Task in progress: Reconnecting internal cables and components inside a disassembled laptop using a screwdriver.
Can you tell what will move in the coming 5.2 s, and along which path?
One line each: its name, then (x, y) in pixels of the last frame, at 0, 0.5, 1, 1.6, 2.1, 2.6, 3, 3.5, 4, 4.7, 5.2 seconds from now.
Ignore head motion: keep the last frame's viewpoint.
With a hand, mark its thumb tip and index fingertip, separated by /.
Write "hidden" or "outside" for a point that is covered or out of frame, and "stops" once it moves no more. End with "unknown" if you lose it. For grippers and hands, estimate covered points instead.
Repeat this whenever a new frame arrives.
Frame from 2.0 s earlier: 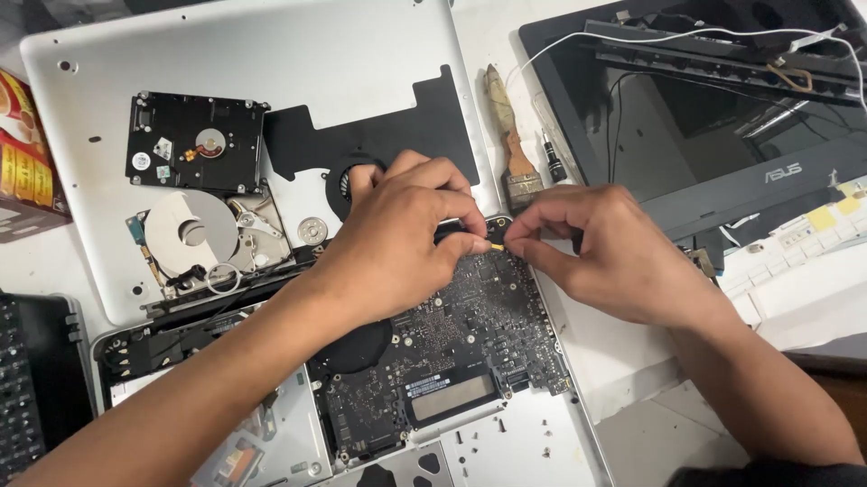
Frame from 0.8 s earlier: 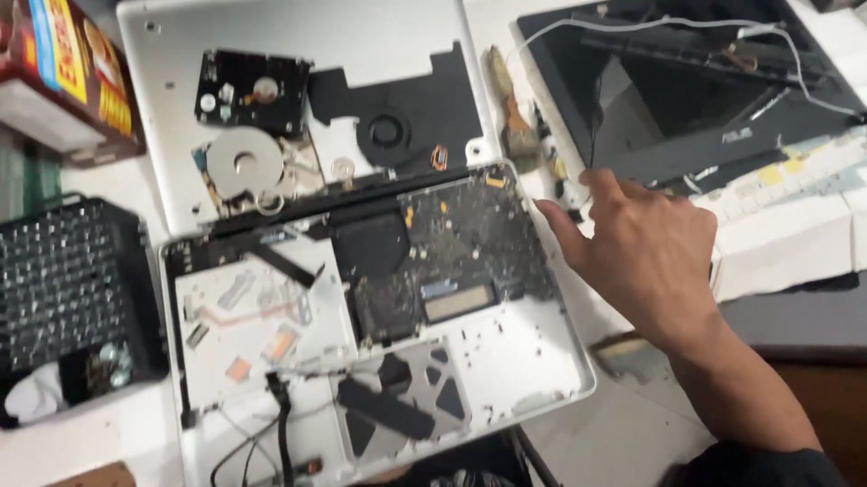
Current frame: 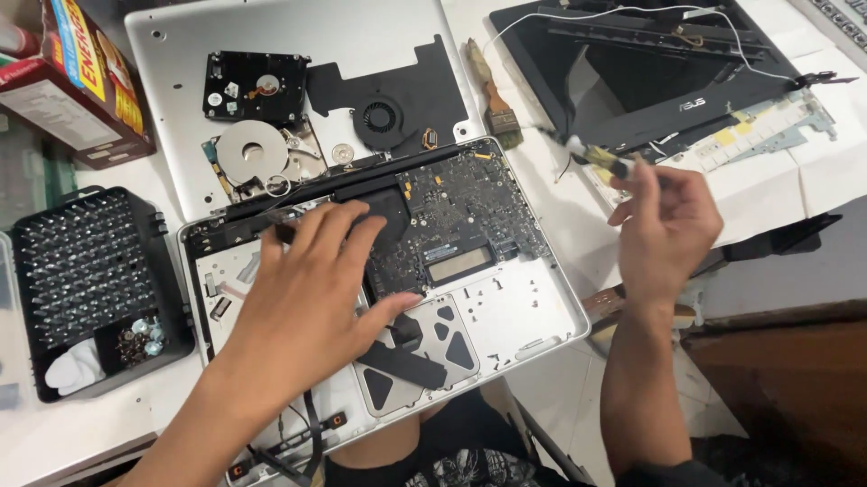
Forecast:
black and white precision screwdriver: (596, 157) (677, 203) (756, 248) (750, 259) (676, 278) (662, 268) (670, 282) (662, 310) (662, 369) (666, 387) (730, 309)
left hand: (418, 302)/(383, 216) (429, 310)/(402, 242) (415, 301)/(404, 248) (412, 303)/(417, 277) (427, 377)/(464, 363) unknown
right hand: (640, 162)/(637, 176) (725, 227)/(710, 232) (812, 262)/(790, 262) (808, 267)/(781, 255) (702, 267)/(695, 273) (688, 267)/(682, 274) (671, 276)/(674, 281) (675, 313)/(672, 310) (677, 408)/(663, 385) (678, 432)/(668, 408) (751, 330)/(756, 342)

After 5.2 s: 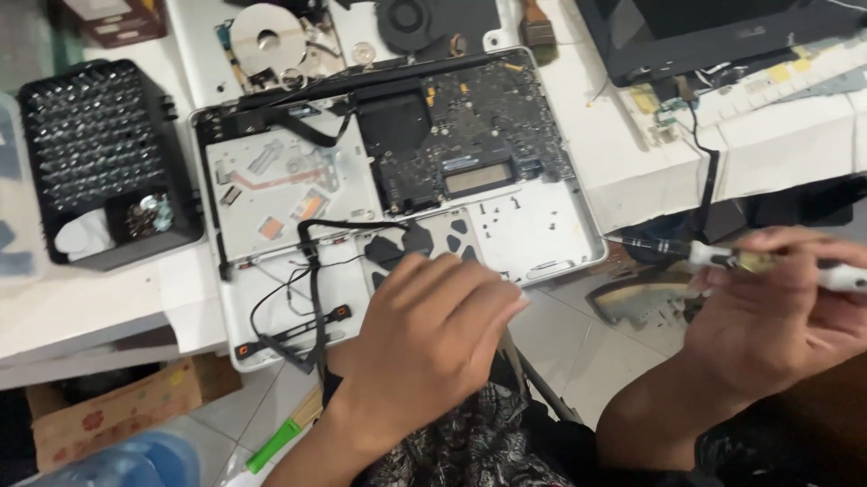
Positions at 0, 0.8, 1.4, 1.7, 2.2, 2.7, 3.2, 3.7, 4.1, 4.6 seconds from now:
black and white precision screwdriver: (752, 262) (732, 233) (665, 226) (664, 229) (681, 243) (682, 250) (686, 254) (695, 252) (641, 280) (682, 260)
left hand: (519, 298)/(512, 303) (516, 244)/(520, 219) (492, 281)/(482, 256) (492, 293)/(482, 266) (494, 293)/(485, 263) (486, 306)/(488, 281) (475, 286)/(482, 274) (479, 272)/(482, 268) (476, 299)/(484, 282) (481, 294)/(481, 281)
right hand: (786, 252)/(790, 263) (751, 228)/(757, 228) (680, 222)/(691, 222) (684, 227)/(694, 229) (715, 234)/(730, 244) (713, 239)/(717, 236) (728, 256)/(706, 254) (719, 254)/(702, 269) (659, 278)/(664, 275) (710, 253)/(710, 263)

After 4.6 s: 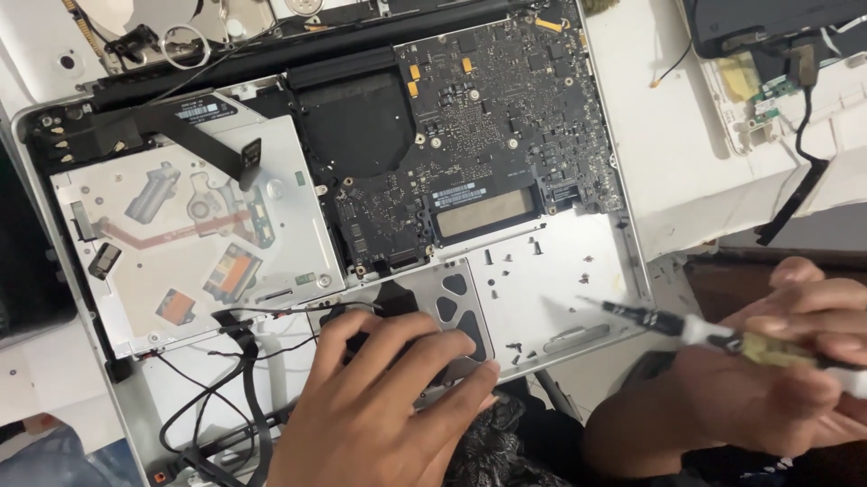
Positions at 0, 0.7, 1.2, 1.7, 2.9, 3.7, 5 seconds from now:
black and white precision screwdriver: (765, 349) (777, 330) (768, 312) (766, 310) (797, 320) (833, 301) (679, 123)
left hand: (481, 392)/(482, 379) (506, 407)/(483, 354) (510, 416)/(484, 358) (512, 420)/(488, 359) (579, 320)/(594, 303) (580, 295)/(582, 310) outside
right hand: (820, 363)/(804, 355) (839, 337)/(828, 338) (809, 320)/(817, 319) (815, 319)/(819, 322) (863, 346)/(861, 322) outside (677, 150)/(707, 115)

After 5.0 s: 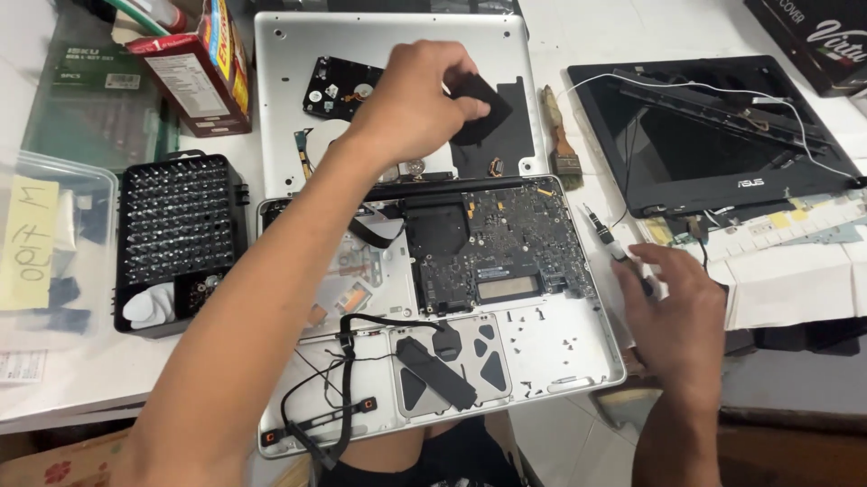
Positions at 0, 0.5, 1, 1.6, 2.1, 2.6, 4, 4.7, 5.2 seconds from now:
black laptop cooling fan: (474, 107) (450, 203) (450, 211) (429, 215) (429, 217) (431, 217) (429, 219) (435, 218) (442, 217)
left hand: (485, 108)/(473, 95) (463, 180)/(450, 173) (433, 210)/(428, 190) (403, 260)/(381, 233) (402, 260)/(380, 234) (405, 260)/(391, 220) (413, 254)/(437, 245) (419, 257)/(436, 246) (435, 258)/(456, 245)
right hand: (619, 268)/(633, 250) (495, 254)/(498, 159) (448, 252)/(439, 177) (454, 254)/(428, 207) (453, 250)/(436, 211) (451, 255)/(434, 208) (467, 320)/(454, 242) (539, 291)/(538, 231) (621, 278)/(623, 257)

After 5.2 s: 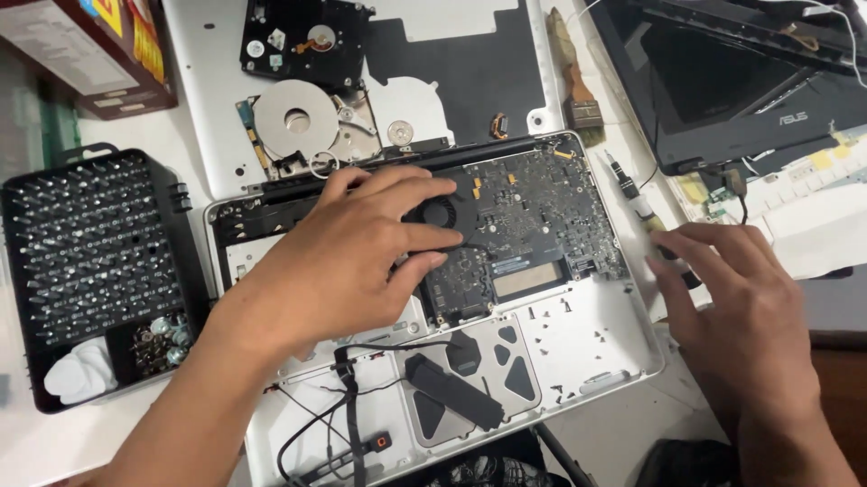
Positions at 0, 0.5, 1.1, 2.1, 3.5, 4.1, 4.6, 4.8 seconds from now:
left hand: (436, 269)/(459, 245) (492, 323)/(486, 245) (483, 325)/(470, 258) (470, 307)/(453, 257) (431, 268)/(466, 263) (452, 276)/(464, 261) (451, 258)/(458, 253) (449, 253)/(456, 249)
right hand: (654, 263)/(656, 237) (627, 267)/(637, 234) (507, 308)/(502, 278) (492, 279)/(480, 267) (497, 294)/(478, 276) (483, 266)/(488, 252) (494, 291)/(488, 279) (497, 294)/(481, 278)

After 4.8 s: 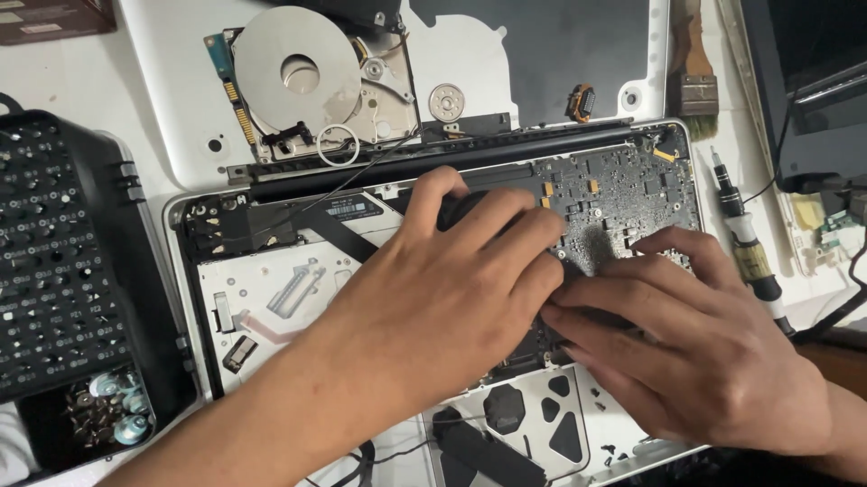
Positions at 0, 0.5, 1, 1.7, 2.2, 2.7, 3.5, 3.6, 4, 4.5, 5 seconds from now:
left hand: (512, 279)/(522, 275) (491, 287)/(533, 278) (490, 291)/(529, 285) (490, 293)/(538, 277) (468, 292)/(533, 289) (470, 293)/(531, 286) (480, 292)/(526, 289) (471, 292)/(526, 291) (468, 294)/(526, 297) (475, 290)/(520, 290) (465, 288)/(523, 284)
right hand: (572, 341)/(554, 320) (578, 337)/(557, 312) (562, 324)/(549, 318) (558, 353)/(546, 311) (575, 365)/(551, 319) (581, 360)/(557, 321) (576, 369)/(542, 317) (579, 366)/(544, 318) (602, 361)/(550, 315) (602, 339)/(548, 301) (601, 338)/(550, 303)

